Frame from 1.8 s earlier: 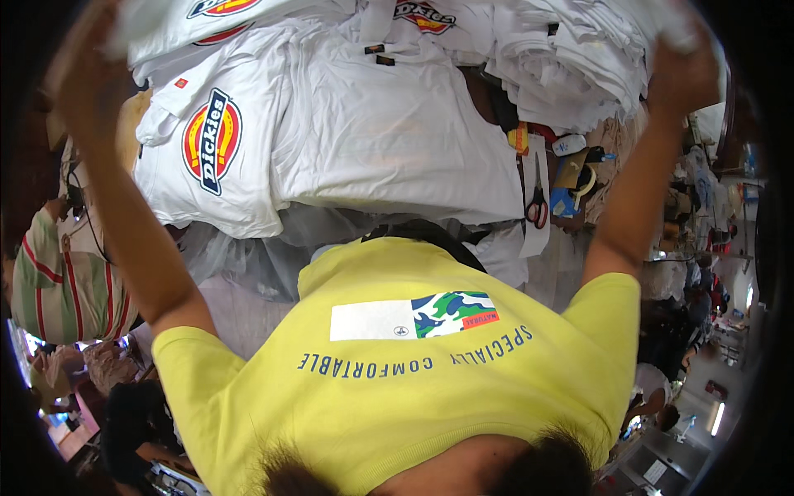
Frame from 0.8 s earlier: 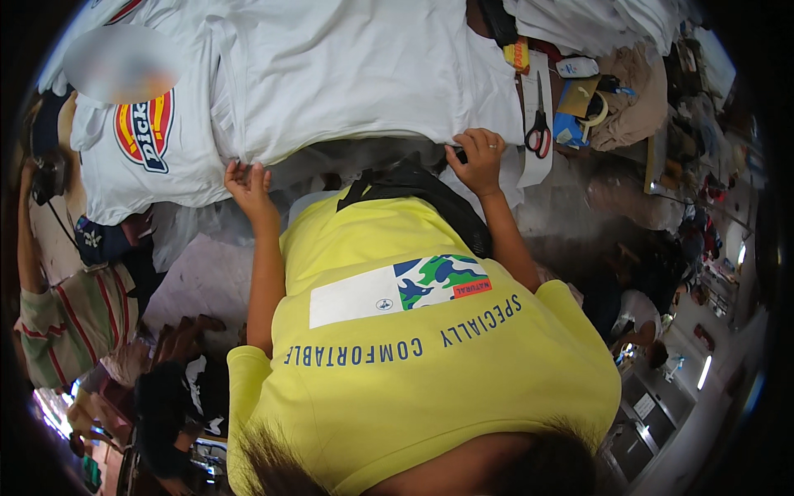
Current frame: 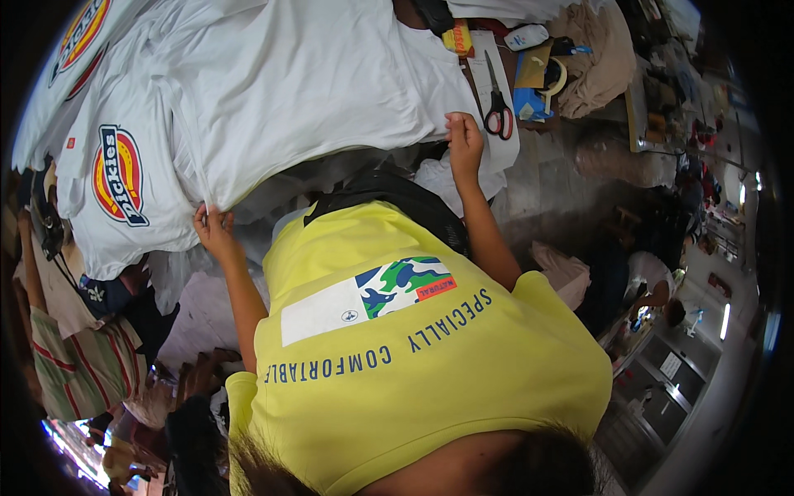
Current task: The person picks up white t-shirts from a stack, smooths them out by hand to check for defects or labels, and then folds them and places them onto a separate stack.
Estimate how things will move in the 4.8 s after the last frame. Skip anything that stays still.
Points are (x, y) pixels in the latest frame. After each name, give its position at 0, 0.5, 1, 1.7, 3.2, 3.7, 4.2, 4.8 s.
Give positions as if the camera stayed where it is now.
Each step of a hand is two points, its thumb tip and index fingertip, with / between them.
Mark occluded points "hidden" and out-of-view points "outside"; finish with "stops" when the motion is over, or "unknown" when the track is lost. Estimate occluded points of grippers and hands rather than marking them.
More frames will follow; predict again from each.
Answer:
white Dickies t-shirt: (298, 81) (301, 79) (295, 78) (287, 78) (297, 93) (304, 102) (307, 71) (265, 71)
left hand: (211, 207)/(205, 205) (214, 207)/(208, 203) (217, 202)/(211, 204) (163, 67)/(154, 68) (185, 177)/(167, 172) (175, 215)/(169, 216) (231, 85)/(234, 87) (116, 57)/(111, 54)
right hand: (450, 117)/(445, 118) (428, 133)/(437, 136) (426, 116)/(437, 115) (409, 110)/(435, 112) (427, 96)/(428, 65) (461, 93)/(456, 79) (370, 5)/outside outside

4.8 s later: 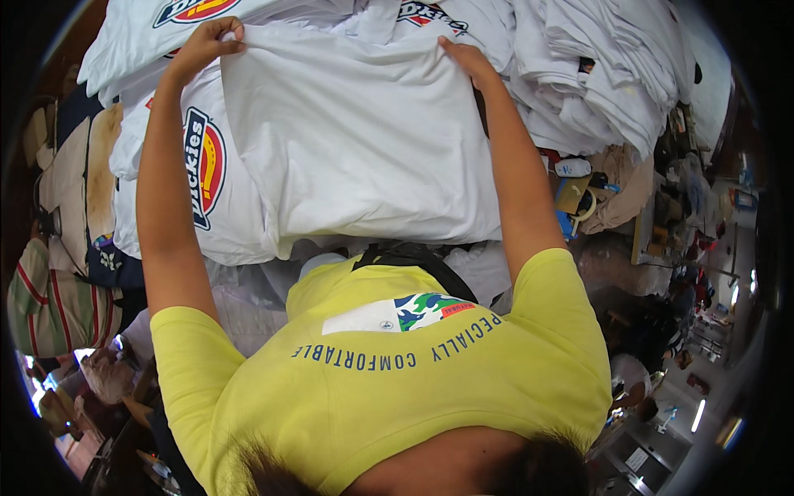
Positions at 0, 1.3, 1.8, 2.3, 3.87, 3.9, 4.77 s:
white Dickies t-shirt: (366, 136) (371, 124) (372, 138) (395, 218) (347, 149) (330, 138) (169, 25)
left hand: (238, 48)/(235, 42) (299, 245)/(277, 241) (271, 256)/(252, 241) (171, 354)/(152, 339) (145, 187)/(150, 164) (111, 187)/(112, 157) unknown
right hand: (437, 39)/(442, 55) (490, 214)/(501, 210) (502, 216)/(507, 198) (616, 258)/(624, 234) (550, 125)/(542, 111) (564, 117)/(557, 99) unknown

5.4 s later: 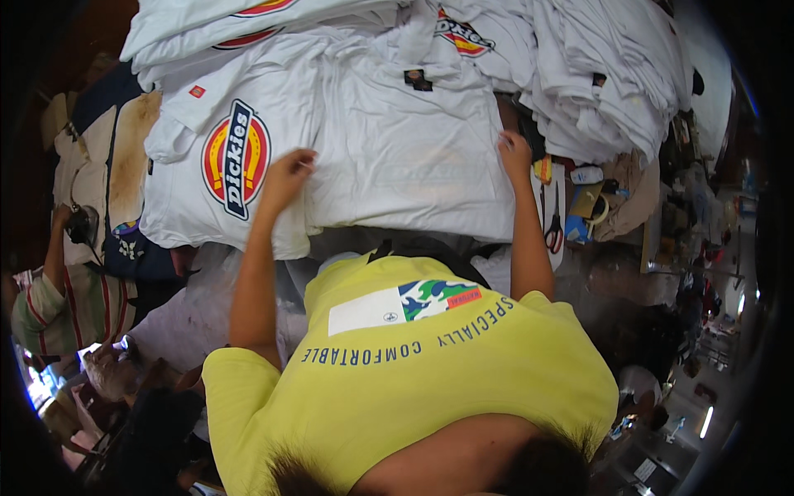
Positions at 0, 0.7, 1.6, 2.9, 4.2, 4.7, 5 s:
white Dickies t-shirt: (409, 161) (445, 184) (405, 176) (382, 163) (393, 144) (397, 138) (407, 145)
left hand: (308, 167)/(308, 154) (271, 197)/(269, 190) outside (252, 228)/(241, 224) (232, 193)/(229, 188) (263, 175)/(254, 168) (347, 187)/(354, 175)
right hand: (502, 143)/(501, 132) (573, 195)/(574, 188) (587, 46)/(607, 40) (513, 209)/(521, 206) (516, 182)/(514, 177) (512, 175)/(508, 172) (511, 213)/(511, 209)

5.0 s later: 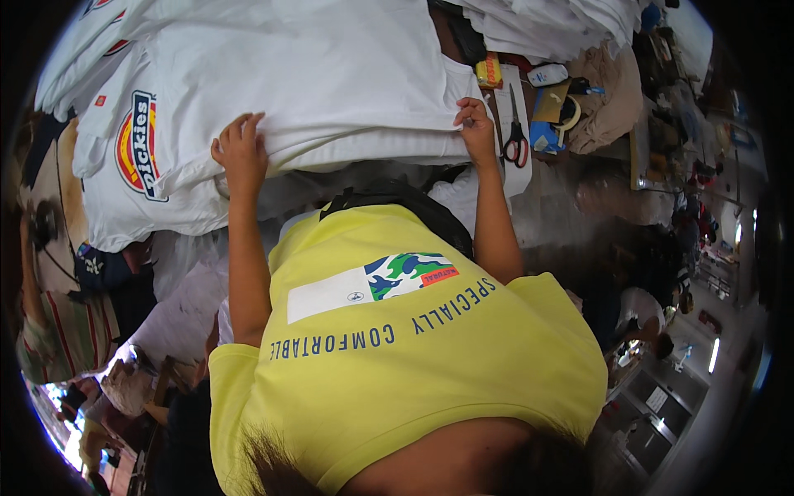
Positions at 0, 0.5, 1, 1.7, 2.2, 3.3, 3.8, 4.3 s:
white Dickies t-shirt: (316, 74) (326, 82) (324, 82) (331, 79) (336, 76) (317, 64) stops
left hand: (256, 136)/(259, 122) (258, 156)/(264, 147) (259, 156)/(265, 146) (284, 154)/(286, 147) (285, 135)/(284, 127) (433, 97)/(431, 111) (440, 108)/(437, 116) (438, 102)/(436, 114)
right hand: (460, 127)/(457, 121) (458, 136)/(461, 134) (458, 139)/(460, 130) (454, 149)/(444, 138) (443, 142)/(447, 133) (451, 121)/(453, 103) (457, 122)/(457, 106) (459, 120)/(461, 105)

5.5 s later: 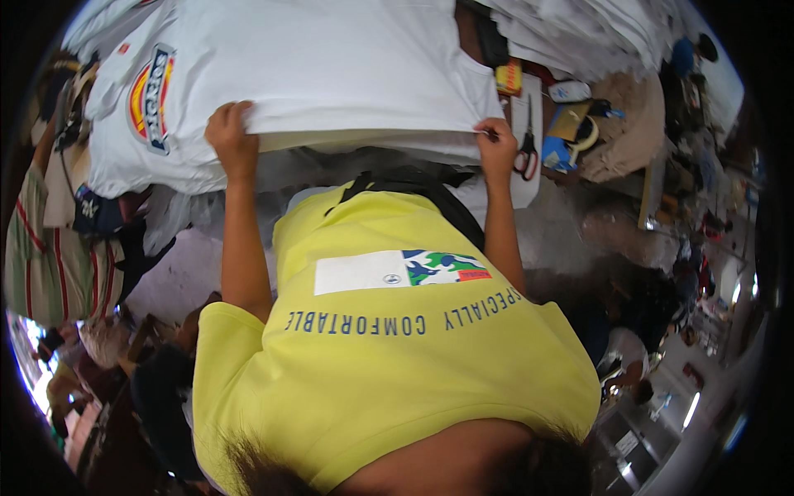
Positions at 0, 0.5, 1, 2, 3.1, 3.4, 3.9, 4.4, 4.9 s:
white Dickies t-shirt: (354, 68) (308, 79) (296, 78) (297, 55) (300, 58) (304, 61) (305, 69) (309, 72) (320, 34)
left hand: (241, 129)/(248, 105) (188, 166)/(183, 165) (184, 167)/(174, 159) (180, 124)/(179, 122) (237, 125)/(234, 100) (233, 123)/(234, 107) (226, 150)/(239, 137) (231, 151)/(242, 134) (322, 109)/(319, 79)
right hand: (480, 133)/(479, 126) (481, 136)/(478, 131) (485, 127)/(485, 116) (480, 78)/(482, 78) (442, 78)/(442, 63) (427, 89)/(428, 73) (437, 103)/(434, 98) (442, 122)/(438, 117) (588, 168)/(590, 170)

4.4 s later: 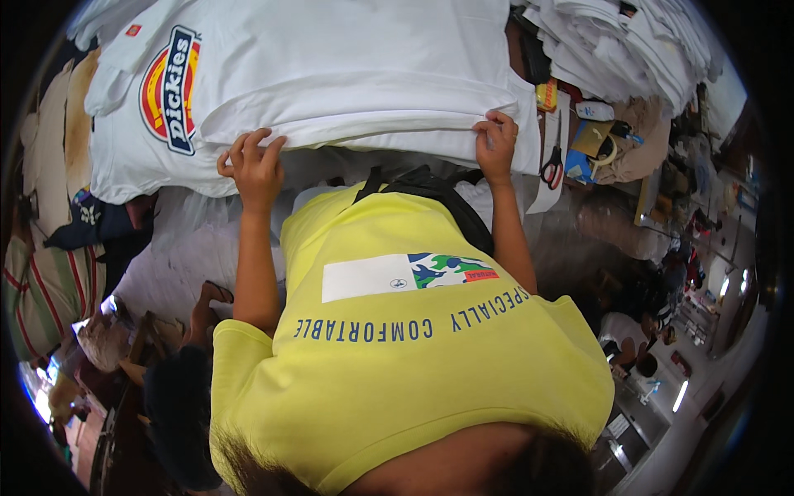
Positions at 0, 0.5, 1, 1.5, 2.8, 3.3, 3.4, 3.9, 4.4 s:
white Dickies t-shirt: (360, 72) (374, 32) (376, 31) (369, 35) (358, 36) (353, 33) stops
small piece of tape: hidden hidden hidden (577, 177) hidden hidden hidden (371, 76) (396, 82)
left hand: (269, 153)/(284, 135) (371, 112)/(370, 80) (369, 112)/(365, 82) (373, 111)/(363, 74) unknown
right hand: (484, 132)/(482, 127) (603, 179)/(603, 179) (596, 171)/(589, 167) (580, 177)/(579, 179) (376, 81)/(391, 51) (378, 83)/(397, 51) (377, 83)/(396, 52) (380, 80)/(374, 76) (401, 73)/(399, 71)

